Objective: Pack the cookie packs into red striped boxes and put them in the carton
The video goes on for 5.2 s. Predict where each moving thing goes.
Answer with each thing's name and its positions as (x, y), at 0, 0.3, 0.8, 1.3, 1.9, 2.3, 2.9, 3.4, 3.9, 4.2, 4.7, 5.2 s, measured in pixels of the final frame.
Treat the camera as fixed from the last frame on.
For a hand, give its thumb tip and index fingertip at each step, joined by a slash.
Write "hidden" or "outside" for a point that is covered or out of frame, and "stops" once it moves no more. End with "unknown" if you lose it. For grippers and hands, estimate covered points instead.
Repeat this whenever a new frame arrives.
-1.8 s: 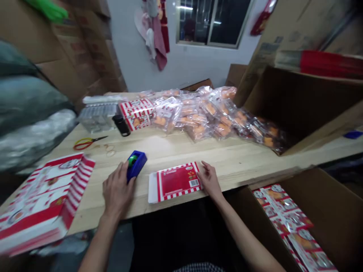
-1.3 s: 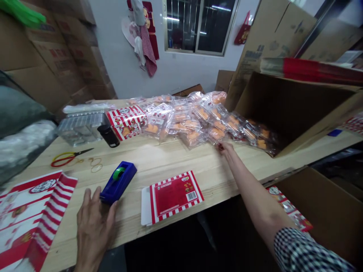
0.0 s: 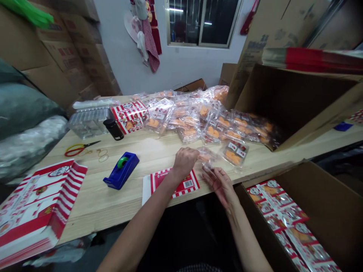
red striped box: (170, 185) (170, 185) (170, 185) (170, 185) (172, 190) (174, 195) (175, 198) (158, 203) (154, 212) (165, 251) (164, 258) (162, 256)
clear plastic cookie pack: (205, 160) (212, 159) (197, 168) (91, 183) (126, 236) (125, 243) (137, 226) (128, 214) (145, 194) (166, 222) (163, 236) (159, 224)
left hand: (198, 157)/(200, 156) (204, 159)/(205, 158) (163, 160)/(171, 156) (89, 222)/(88, 205) (108, 239)/(117, 221) (108, 242)/(124, 222) (132, 215)/(138, 201) (125, 212)/(128, 210) (136, 229)/(125, 200) (146, 242)/(154, 221) (149, 240)/(156, 228) (146, 227)/(146, 224)
right hand: (216, 170)/(214, 171) (223, 160)/(215, 157) (215, 171)/(212, 165) (149, 232)/(148, 189) (177, 208)/(159, 176) (181, 215)/(159, 183) (180, 217)/(158, 187) (163, 220)/(150, 185) (149, 237)/(179, 185) (186, 216)/(179, 208) (176, 224)/(173, 219) (175, 211)/(172, 212)

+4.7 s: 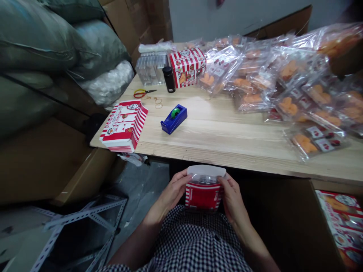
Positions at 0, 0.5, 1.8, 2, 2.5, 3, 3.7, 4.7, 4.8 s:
red striped box: (203, 193) (202, 190) (205, 199) (207, 200) (207, 197) (207, 199) (206, 198) (205, 197) (207, 201)
clear plastic cookie pack: (204, 179) (203, 170) hidden hidden hidden hidden hidden hidden hidden
left hand: (194, 176)/(199, 171) (191, 167)/(191, 165) (197, 175)/(203, 170) (199, 176)/(207, 173) (204, 171)/(209, 170) (199, 179)/(207, 171) (179, 144)/(179, 135) (163, 129)/(164, 132) (164, 134)/(166, 135)
right hand: (217, 176)/(213, 172) (221, 167)/(218, 166) (222, 177)/(216, 176) (221, 179)/(219, 182) (216, 173)/(212, 169) (219, 178)/(211, 173) (213, 176)/(207, 174) (213, 178)/(208, 177) (212, 178)/(209, 177)

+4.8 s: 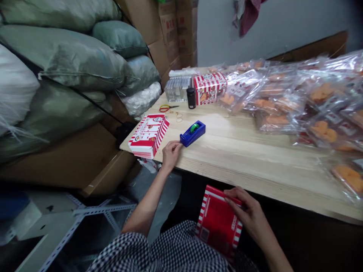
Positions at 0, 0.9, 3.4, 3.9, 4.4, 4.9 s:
red striped box: (219, 221) (212, 213) hidden hidden hidden hidden
red striped box: hidden hidden hidden (146, 132) (137, 117) (226, 195)
left hand: (182, 145)/(183, 147) (216, 195)/(194, 171) unknown
right hand: (227, 198)/(223, 196) (222, 206)/(212, 196) unknown

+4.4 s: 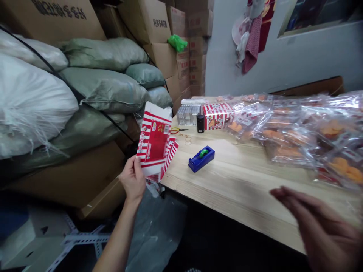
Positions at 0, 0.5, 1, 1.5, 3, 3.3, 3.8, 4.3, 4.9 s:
red striped box: (154, 141) (246, 242) (247, 265) (250, 242) (244, 267) (246, 267) (236, 265) (236, 258) (237, 268)
left hand: (139, 158)/(142, 155) (225, 218)/(224, 196) (236, 230)/(245, 242) (222, 209)/(221, 192) (224, 218)/(227, 217) (220, 209)/(224, 212) (223, 216)/(222, 225) (224, 207)/(219, 195) (226, 225)/(232, 221)
right hand: (290, 208)/(286, 196) (260, 247)/(248, 230) (252, 256)/(243, 227) (274, 246)/(268, 224) (257, 267)/(243, 248) (271, 241)/(266, 218) (261, 243)/(252, 230) (263, 227)/(262, 212) (262, 239)/(260, 238)

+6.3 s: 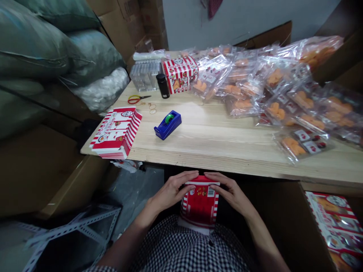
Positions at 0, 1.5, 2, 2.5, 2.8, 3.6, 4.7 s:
red striped box: (200, 202) (203, 196) (190, 192) (191, 188) (197, 198) (202, 143) (201, 146)
clear plastic cookie pack: (300, 144) hidden hidden hidden hidden (303, 141) (148, 147)
left hand: (193, 188)/(200, 175) (155, 137)/(155, 140) (186, 187)/(168, 161) (187, 180)/(167, 164) (192, 178)/(195, 172) (192, 137)/(193, 133) (143, 158)/(142, 151)
right hand: (211, 186)/(206, 176) (219, 178)/(217, 173) (202, 194)/(196, 190) (200, 191)/(194, 188) (207, 181)/(206, 180) (276, 139)/(298, 135) (212, 158)/(201, 131)

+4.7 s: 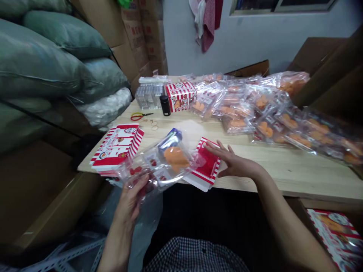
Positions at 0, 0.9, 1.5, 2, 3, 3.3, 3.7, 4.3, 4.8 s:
red striped box: (204, 163) (207, 170) (206, 173) (209, 173) (203, 199) (207, 222) (204, 224) (206, 227) (205, 228)
clear plastic cookie pack: (159, 166) (164, 189) (160, 183) (174, 178) (195, 179) (209, 203) (205, 206) (206, 212) (205, 213)
left hand: (150, 176)/(148, 169) (160, 193)/(160, 189) (153, 186)/(152, 183) (173, 173)/(171, 169) (193, 203)/(193, 185) (188, 202)/(198, 198) (186, 199)/(195, 195) (201, 210)/(196, 212) (195, 209)/(195, 208)
right hand: (215, 175)/(204, 149) (201, 189)/(193, 158) (199, 192)/(192, 162) (200, 188)/(195, 160) (198, 214)/(228, 178) (234, 200)/(219, 189) (231, 204)/(216, 194) (219, 209)/(215, 207) (219, 209)/(215, 208)

